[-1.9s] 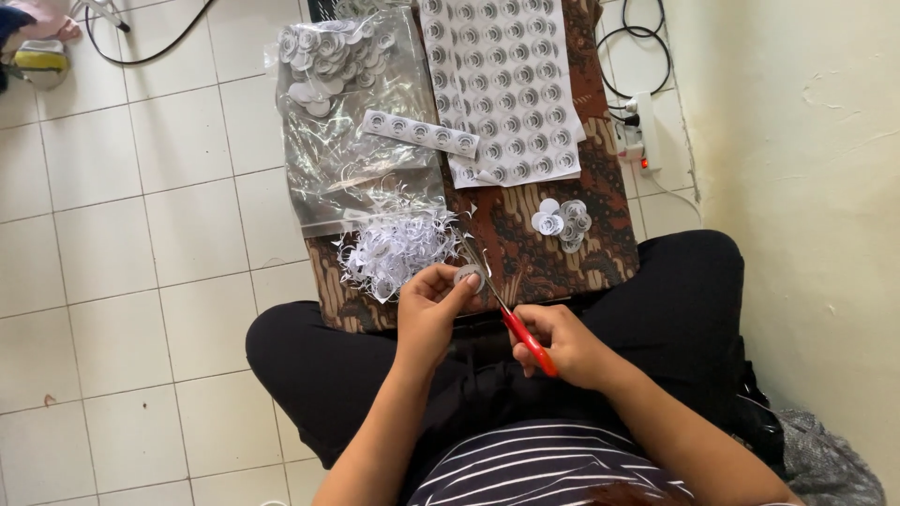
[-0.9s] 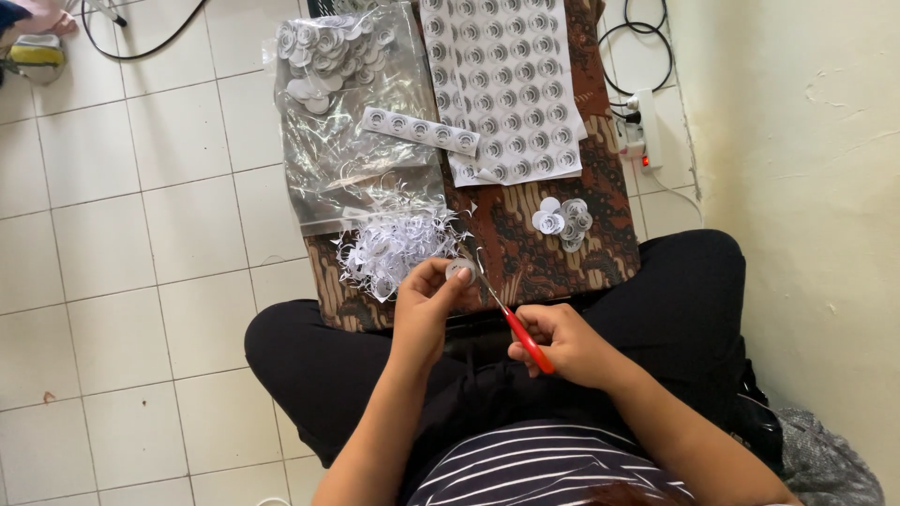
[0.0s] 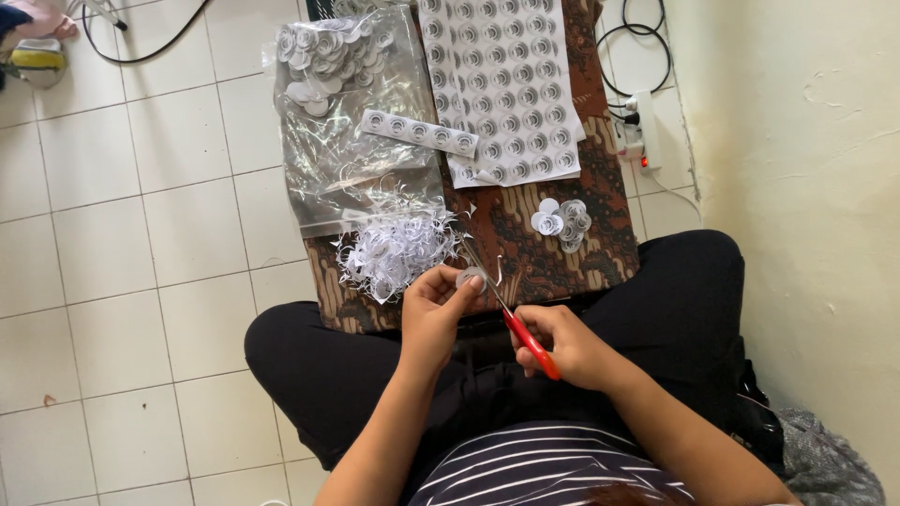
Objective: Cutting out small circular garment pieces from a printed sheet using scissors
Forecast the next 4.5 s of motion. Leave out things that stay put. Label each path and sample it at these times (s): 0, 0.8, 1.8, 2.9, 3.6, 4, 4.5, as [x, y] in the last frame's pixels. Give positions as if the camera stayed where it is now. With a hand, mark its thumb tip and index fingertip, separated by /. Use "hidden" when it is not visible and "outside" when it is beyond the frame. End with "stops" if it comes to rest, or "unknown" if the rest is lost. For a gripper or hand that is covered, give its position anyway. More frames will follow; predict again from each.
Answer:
red-handled scissors: [509, 313] [509, 314] [507, 315] [508, 317] [507, 313] [506, 314] [511, 264]
left hand: [479, 278]/[473, 283] [477, 279]/[471, 285] [467, 278]/[462, 280] [468, 273]/[463, 275] [473, 275]/[467, 277] [468, 275]/[462, 275] [456, 262]/[450, 262]
right hand: [509, 359]/[516, 351] [508, 356]/[518, 352] [507, 356]/[525, 357] [508, 358]/[518, 356] [505, 352]/[518, 353] [504, 351]/[521, 354] [502, 291]/[506, 295]

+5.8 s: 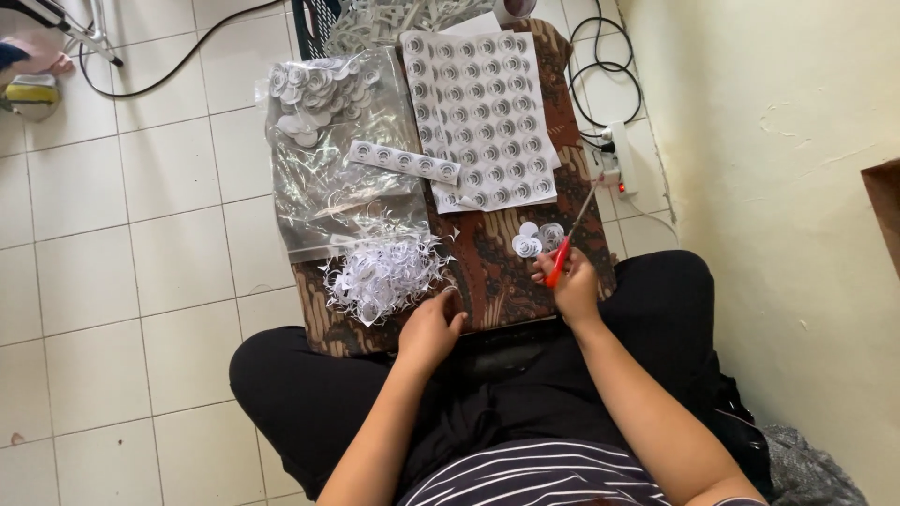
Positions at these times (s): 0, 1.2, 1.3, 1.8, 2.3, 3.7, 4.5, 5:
red-handled scissors: [567, 242] [507, 270] [507, 270] [511, 274] [477, 318] stops
strip of printed labels: [405, 162] [405, 172] [403, 172] [417, 206] [408, 283] [405, 300] stops
left hand: [466, 316]/[451, 296] [416, 192]/[419, 168] [417, 192]/[421, 170] [433, 217]/[428, 186] [441, 290]/[422, 260] [439, 304]/[426, 273] stops
right hand: [539, 255]/[548, 259] [496, 293]/[499, 290] [496, 292]/[499, 291] [508, 292]/[503, 303] [470, 351]/[476, 348] [468, 362]/[478, 354] stops

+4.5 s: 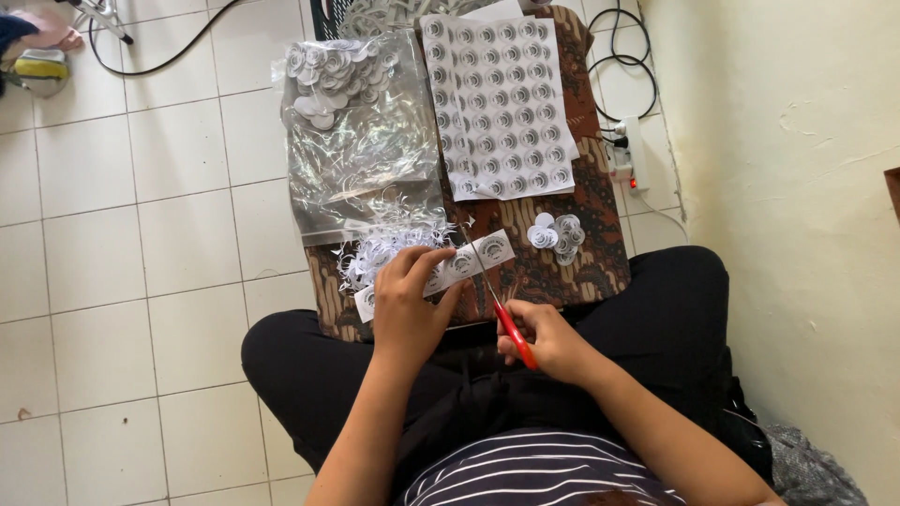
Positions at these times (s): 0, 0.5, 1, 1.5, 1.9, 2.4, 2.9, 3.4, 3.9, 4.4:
red-handled scissors: [499, 308] [499, 306] [498, 306] [498, 306] [498, 307] [532, 263] [576, 230] [576, 232] [516, 266] [521, 263]
strip of printed labels: [435, 275] [433, 275] [432, 275] [429, 276] [417, 281] [410, 230] [446, 150] stops
square printed label: hidden hidden hidden hidden [482, 243] [517, 276] [517, 276] [513, 285] [428, 242] [437, 252]
left hand: [464, 284]/[454, 252] [465, 284]/[453, 253] [461, 282]/[451, 250] [461, 281]/[449, 250] [460, 282]/[450, 252] [449, 228]/[443, 203] [514, 255]/[503, 236] [502, 284]/[499, 271] [430, 251]/[426, 238] [429, 253]/[426, 263]
right hand: [491, 344]/[501, 338] [490, 340]/[499, 337] [489, 338]/[501, 341] [490, 338]/[502, 343] [489, 338]/[505, 345] [517, 279]/[524, 287] [557, 245]/[554, 253] [554, 246]/[554, 256] [503, 294]/[507, 297] [504, 290]/[506, 299]

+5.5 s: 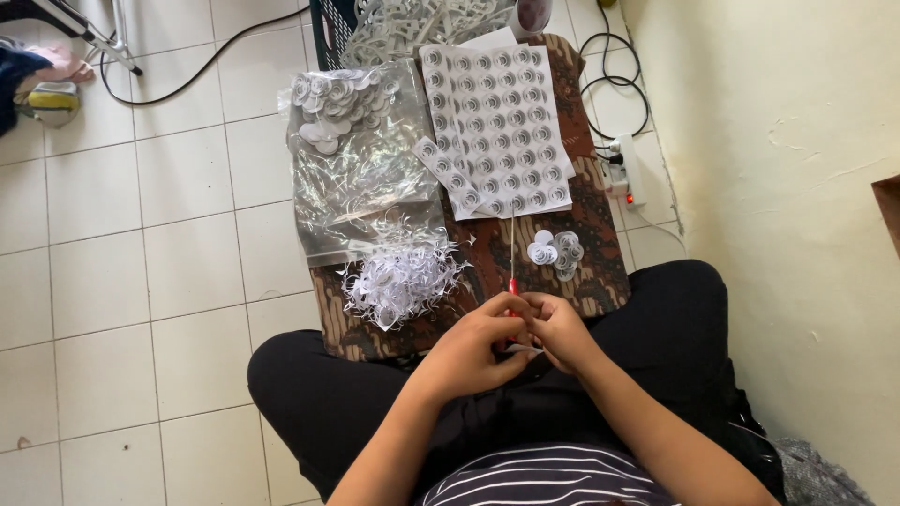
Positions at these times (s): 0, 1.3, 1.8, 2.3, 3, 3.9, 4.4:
red-handled scissors: [512, 280] [509, 296] [499, 310] [494, 322] [497, 316] [500, 310] [500, 308]
square printed label: [523, 349] [453, 275] [451, 273] [455, 272] [467, 278] stops
left hand: [526, 362]/[518, 351] [445, 276]/[428, 253] [445, 278]/[436, 272] [448, 279]/[436, 279] [465, 285]/[450, 290] [468, 289]/[453, 298] [469, 289]/[455, 296]
right hand: [508, 310]/[503, 305] [501, 343]/[503, 316] [503, 354]/[496, 342] [496, 369]/[497, 351] [499, 362]/[499, 348] [501, 355]/[500, 343] [501, 354]/[501, 344]

